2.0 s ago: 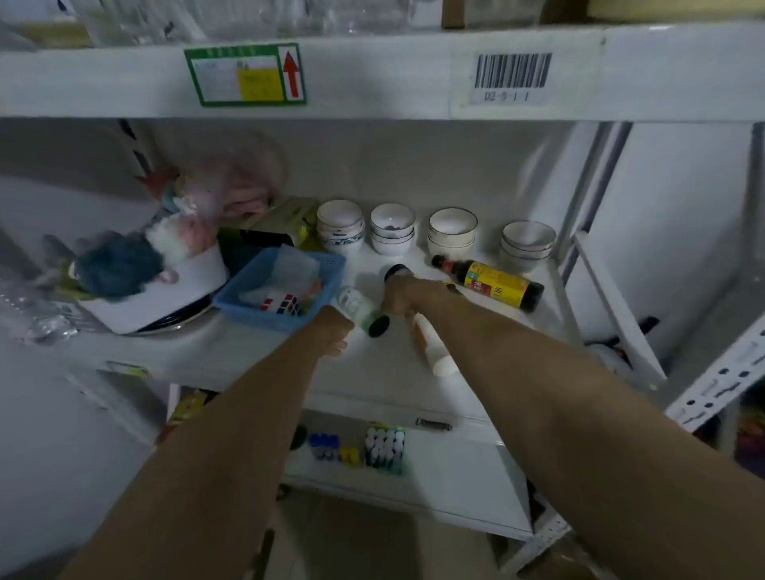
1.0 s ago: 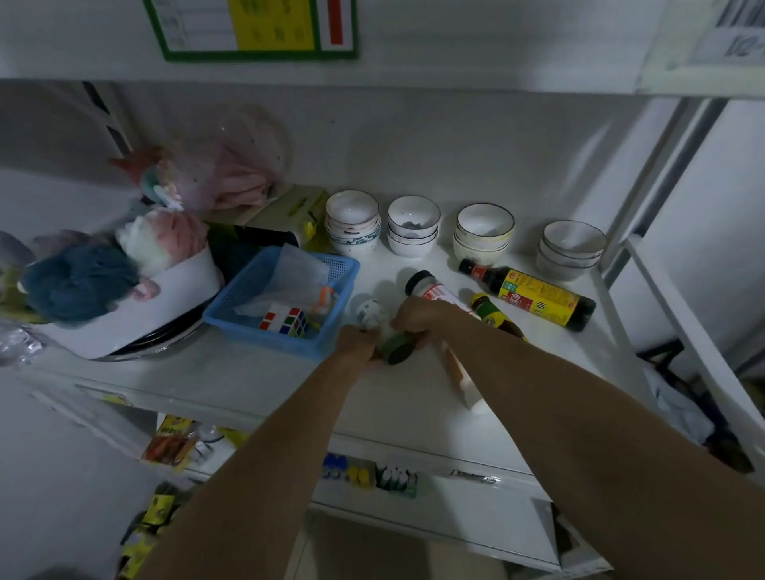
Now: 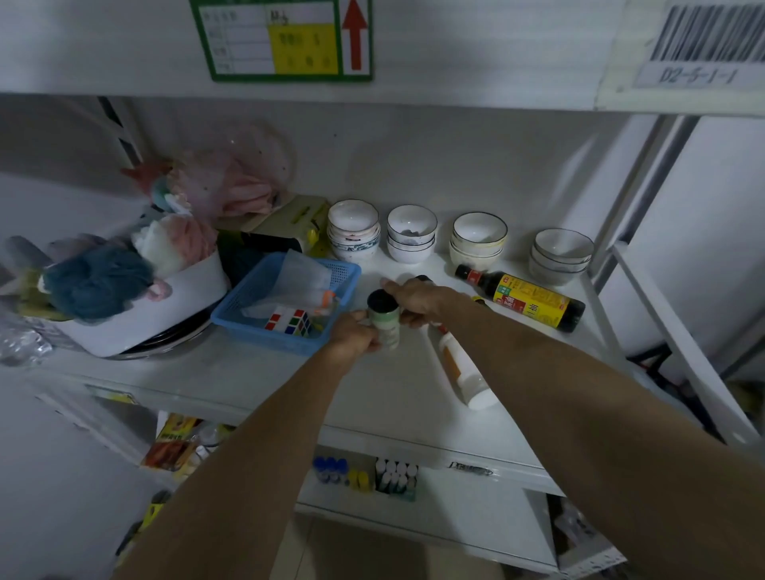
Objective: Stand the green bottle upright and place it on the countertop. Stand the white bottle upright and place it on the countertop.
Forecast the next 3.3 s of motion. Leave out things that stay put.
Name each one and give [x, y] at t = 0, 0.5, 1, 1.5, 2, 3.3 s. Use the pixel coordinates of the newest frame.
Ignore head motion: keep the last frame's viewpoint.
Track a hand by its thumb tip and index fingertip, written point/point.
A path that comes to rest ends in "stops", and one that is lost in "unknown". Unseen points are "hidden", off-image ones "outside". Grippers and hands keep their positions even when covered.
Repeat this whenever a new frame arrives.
white bottle with orange label: [465, 370] [465, 370] [465, 370] [465, 370] [465, 370] [455, 341]
left hand: [383, 333]/[377, 316] [388, 330]/[375, 330] [375, 321]/[383, 322] [384, 316]/[379, 324] [418, 354]/[415, 358] [448, 358]/[450, 350]
right hand: [384, 278]/[391, 304] [373, 313]/[377, 290] [379, 303]/[390, 288] [369, 300]/[385, 288] [443, 297]/[457, 291] [449, 307]/[466, 328]

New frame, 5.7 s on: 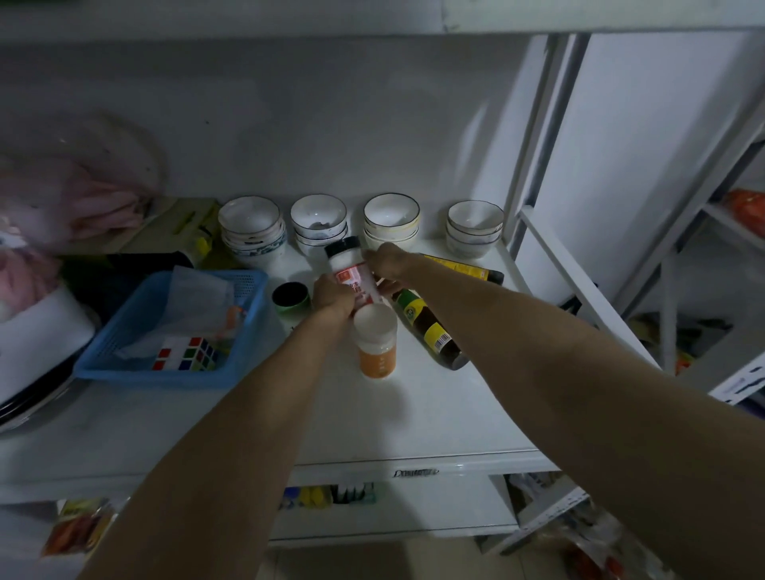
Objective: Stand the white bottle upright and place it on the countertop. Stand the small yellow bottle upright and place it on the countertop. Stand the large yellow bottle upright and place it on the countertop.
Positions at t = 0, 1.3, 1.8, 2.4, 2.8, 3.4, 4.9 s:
small sauce bottle with yellow cap: [427, 325] [427, 325] [427, 325] [429, 319] [442, 294] [457, 302] [436, 302]
left hand: [358, 293]/[347, 288] [339, 272]/[329, 270] [445, 330]/[452, 330] [444, 331]/[423, 333] [440, 329]/[425, 317] [458, 335]/[440, 314] [486, 324]/[469, 315]
right hand: [365, 260]/[365, 271] [352, 247]/[364, 259] [442, 298]/[444, 300] [418, 305]/[430, 314] [429, 301]/[433, 286] [455, 323]/[460, 299] [474, 268]/[471, 258]

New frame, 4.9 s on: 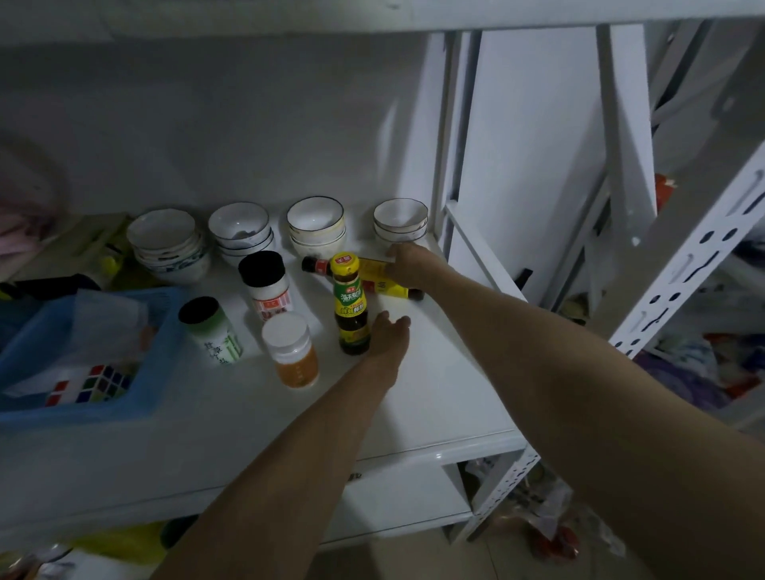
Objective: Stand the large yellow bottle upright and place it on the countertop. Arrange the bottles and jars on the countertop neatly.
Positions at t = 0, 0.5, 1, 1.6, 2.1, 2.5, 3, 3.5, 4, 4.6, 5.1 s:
white bottle with orange label: [290, 350] [290, 350] [290, 350] [290, 350] [290, 350] [290, 350] [290, 350] [290, 350] [272, 340] [239, 331] [239, 331]
large soy sauce bottle with yellow label: [373, 275] [374, 276] [409, 311] [424, 311] [414, 276] [422, 278] stops
right hand: [392, 266]/[392, 256] [387, 271]/[390, 271] [389, 297]/[425, 301] [406, 303]/[428, 305] [401, 298]/[426, 270] [416, 319]/[418, 279] [437, 317]/[441, 310] [305, 398]/[329, 358] [263, 365]/[294, 343] [274, 341]/[296, 326] [251, 328]/[283, 299]

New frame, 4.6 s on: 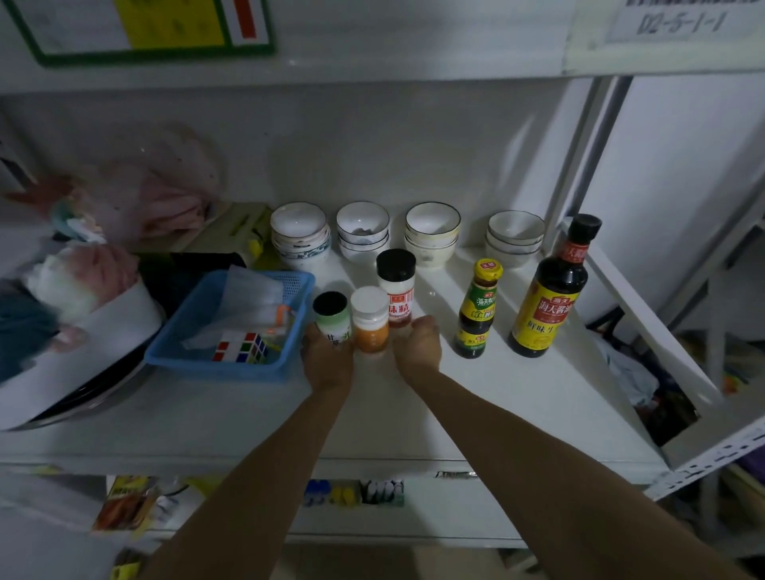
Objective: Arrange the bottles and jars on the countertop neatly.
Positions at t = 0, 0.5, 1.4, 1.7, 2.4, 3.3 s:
red-labelled white jar with black lid: [397, 288] [399, 285] [406, 307] stops
small sauce bottle with yellow cap: [478, 309] [478, 309] [478, 309] [477, 309] [450, 307] [443, 305]
large soy sauce bottle with yellow label: [553, 293] [553, 293] [553, 293] [552, 293] [522, 287] [486, 289]
left hand: [353, 339]/[327, 331] [351, 339]/[322, 332] [421, 377]/[410, 368] [490, 352]/[448, 332] [462, 343]/[434, 332] [452, 342]/[426, 343]
right hand: [398, 334]/[415, 323] [378, 319]/[404, 296] [461, 365]/[459, 361] [526, 352]/[554, 345] [490, 334]/[516, 323] [472, 350]/[500, 326]

